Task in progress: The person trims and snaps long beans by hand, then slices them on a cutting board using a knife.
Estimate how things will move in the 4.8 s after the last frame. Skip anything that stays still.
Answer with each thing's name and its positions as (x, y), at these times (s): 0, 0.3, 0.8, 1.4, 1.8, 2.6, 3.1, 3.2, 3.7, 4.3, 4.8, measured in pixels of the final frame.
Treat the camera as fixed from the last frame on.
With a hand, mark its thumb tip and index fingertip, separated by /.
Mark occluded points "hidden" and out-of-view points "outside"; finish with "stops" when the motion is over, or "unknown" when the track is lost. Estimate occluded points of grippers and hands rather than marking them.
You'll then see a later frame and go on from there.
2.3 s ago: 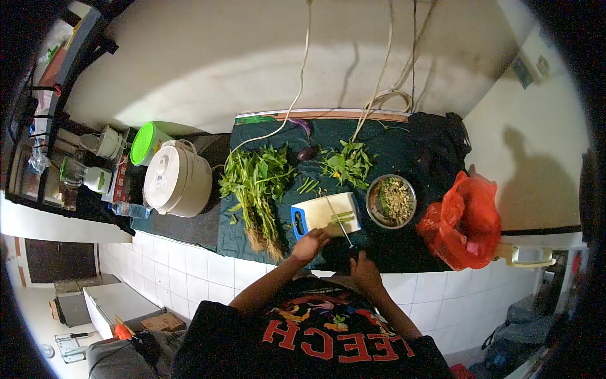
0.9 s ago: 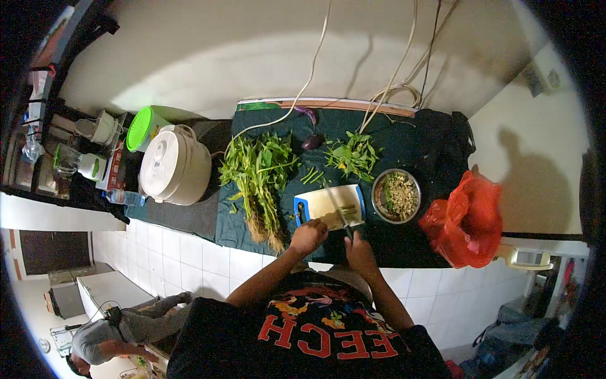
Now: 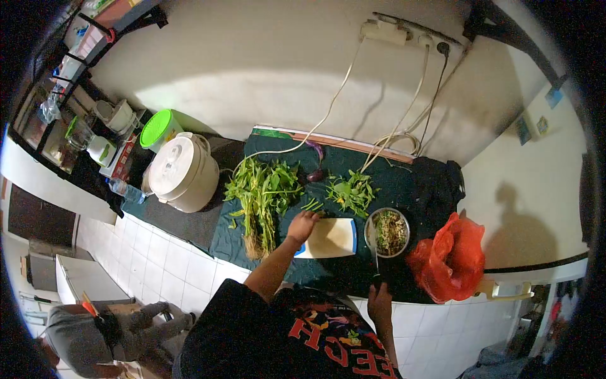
large kitchen knife with black handle: (375, 254) (355, 260) (359, 265) (338, 254) (333, 245) (334, 250) (331, 244) (330, 241) (376, 245) (373, 252) (364, 260)
thin green stem: hidden hidden (328, 224) (335, 237) (329, 235) (329, 245) (328, 245) (329, 245) (343, 233) (313, 203) hidden
left hand: (314, 223)/(317, 217) (293, 198)/(295, 190) (322, 228)/(323, 223) (323, 250)/(326, 241) (312, 253)/(317, 245) (317, 250)/(320, 246) (315, 251)/(317, 246) (314, 248)/(316, 243) (338, 246)/(344, 232) (308, 213)/(311, 207) (303, 203)/(305, 202)
right hand: (373, 287)/(382, 284) (353, 287)/(363, 286) (358, 295)/(369, 291) (344, 284)/(354, 282) (336, 268)/(346, 265) (340, 282)/(351, 279) (335, 268)/(344, 265) (335, 263)/(344, 260) (374, 277)/(384, 273) (369, 286)/(380, 281) (361, 290)/(371, 287)

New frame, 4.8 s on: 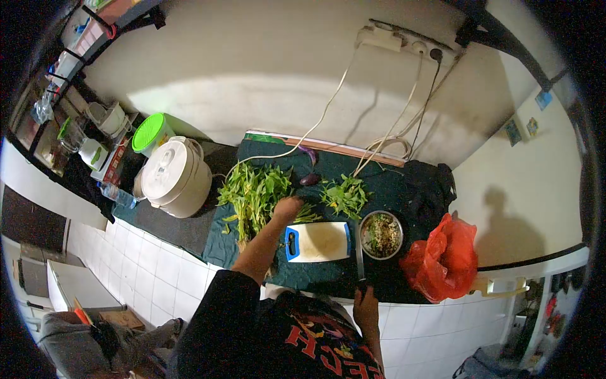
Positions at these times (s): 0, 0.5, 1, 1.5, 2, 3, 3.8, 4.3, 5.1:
large kitchen knife with black handle: (360, 262) (373, 269) (377, 240) (381, 235) (375, 234) (379, 241) (369, 240) (373, 242) (385, 239)
short green stem piece: hidden (316, 211) (339, 236) (365, 248) (357, 253) (366, 254) (364, 245) (366, 250) (375, 261)
left hand: (297, 207)/(299, 206) (317, 214)/(315, 210) (335, 242)/(338, 238) (364, 253)/(360, 245) (357, 258)/(355, 247) (362, 257)/(361, 252) (359, 236)/(361, 224) (358, 241)/(362, 230) (367, 248)/(369, 235)
right hand: (358, 292)/(367, 289) (380, 308)/(388, 295) (386, 273)/(374, 265) (405, 270)/(376, 269) (399, 276)/(371, 260) (392, 281)/(373, 259) (380, 277)/(376, 252) (379, 278)/(369, 259) (389, 279)/(374, 255)

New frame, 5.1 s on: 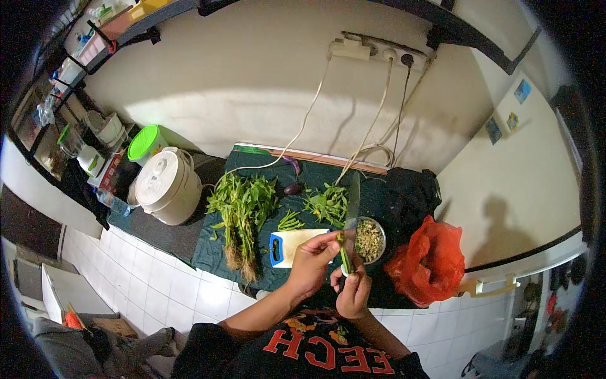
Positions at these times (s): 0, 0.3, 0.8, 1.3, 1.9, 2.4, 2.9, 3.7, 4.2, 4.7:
large kitchen knife with black handle: (350, 233) (349, 232) (332, 226) (328, 221) (344, 215) (355, 236) (356, 240) (361, 198) (385, 199) (380, 223)
short green stem piece: (344, 256) (344, 257) (340, 253) (336, 253) (336, 243) (306, 240) (317, 236) hidden hidden hidden
short green stem piece: hidden hidden hidden hidden hidden hidden (309, 242) (342, 244) (366, 233) (362, 241)
left hand: (335, 243)/(338, 232) (336, 245)/(338, 232) (334, 240)/(339, 229) (331, 255)/(346, 242) (329, 248)/(328, 240) (306, 243)/(303, 240) (310, 239)/(311, 236) (341, 249)/(344, 242) (358, 241)/(357, 232) (357, 242)/(359, 233)
right hand: (355, 271)/(342, 250) (352, 271)/(343, 250) (345, 269)/(351, 239) (336, 267)/(353, 236) (347, 254)/(363, 229) (357, 271)/(368, 253) (351, 270)/(359, 260) (352, 245)/(366, 221) (386, 247)/(379, 226) (398, 264)/(373, 244)

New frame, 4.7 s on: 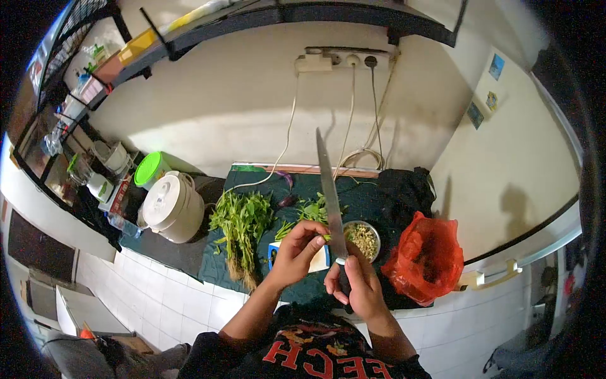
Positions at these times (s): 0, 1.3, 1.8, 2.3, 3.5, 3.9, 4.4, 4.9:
large kitchen knife with black handle: (334, 218) (254, 274) (247, 275) (248, 268) (291, 238) (295, 230) (289, 224) (290, 223)
short green stem piece: (326, 238) (260, 272) (253, 279) (258, 276) (284, 239) (288, 241) (284, 237) (282, 235)
left hand: (321, 239)/(323, 230) (251, 271)/(263, 251) (245, 277)/(254, 255) (256, 274)/(261, 249) (278, 238)/(278, 218) (284, 242)/(284, 218) (280, 239)/(283, 216) (275, 232)/(280, 214)
right hand: (353, 255)/(334, 238) (253, 308)/(262, 281) (246, 311)/(258, 282) (252, 306)/(254, 283) (296, 282)/(287, 263) (299, 272)/(287, 258) (295, 262)/(285, 262) (294, 264)/(289, 237)

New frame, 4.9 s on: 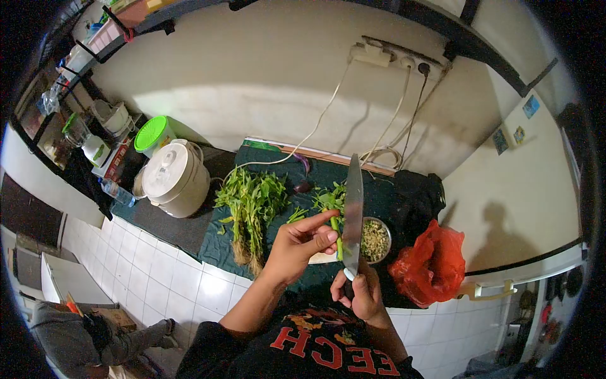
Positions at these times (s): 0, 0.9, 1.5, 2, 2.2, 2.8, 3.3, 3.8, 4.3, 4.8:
large kitchen knife with black handle: (352, 227) (345, 223) (348, 221) (338, 229) (329, 228) (324, 225) (321, 215) (345, 209) (324, 237) (354, 238)
short green stem piece: (338, 238) (334, 240) (342, 250) (339, 258) (334, 260) (325, 256) (323, 249) (322, 251) (306, 256) (297, 259)
left hand: (333, 235)/(335, 214) (330, 238)/(332, 215) (338, 247)/(340, 224) (335, 247)/(339, 229) (328, 243)/(333, 232) (319, 239)/(322, 233) (316, 236)/(319, 232) (319, 237)/(321, 233) (293, 248)/(297, 247) (288, 251)/(291, 250)
right hand: (357, 272)/(345, 240) (344, 271)/(338, 239) (354, 269)/(344, 238) (340, 269)/(345, 235) (334, 269)/(339, 236) (327, 263)/(328, 236) (327, 253)/(327, 232) (349, 242)/(340, 234) (328, 242)/(324, 243) (345, 258)/(346, 248)

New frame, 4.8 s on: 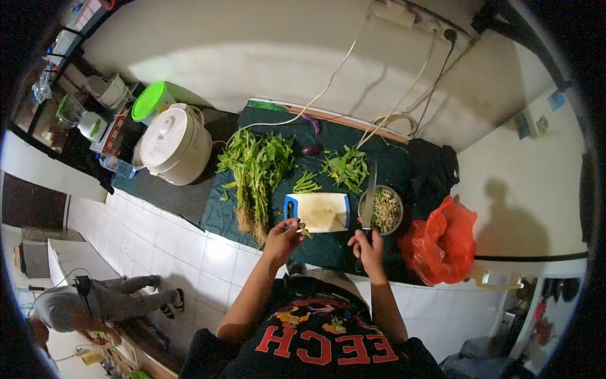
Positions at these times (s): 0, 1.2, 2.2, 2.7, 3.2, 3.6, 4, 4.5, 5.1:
large kitchen knife with black handle: (367, 210) (348, 227) (398, 202) (357, 194) (345, 200) (340, 209) (342, 218) (346, 220) (336, 222)
short green stem piece: (305, 230) (323, 225) (329, 218) (328, 213) (330, 228) (327, 237) (327, 243) (331, 247) (333, 247)
left hand: (295, 221)/(299, 220) (321, 225)/(322, 197) (332, 222)/(328, 188) (327, 225)/(323, 211) (327, 240)/(325, 224) (326, 245)/(326, 230) (326, 252)/(323, 238) (330, 252)/(331, 238) (329, 250)/(327, 242)
right hand: (357, 232)/(357, 220) (357, 279)/(334, 244) (363, 252)/(359, 219) (378, 246)/(337, 226) (367, 259)/(331, 233) (363, 274)/(331, 242) (362, 282)/(333, 249) (365, 284)/(338, 251) (360, 281)/(339, 246)

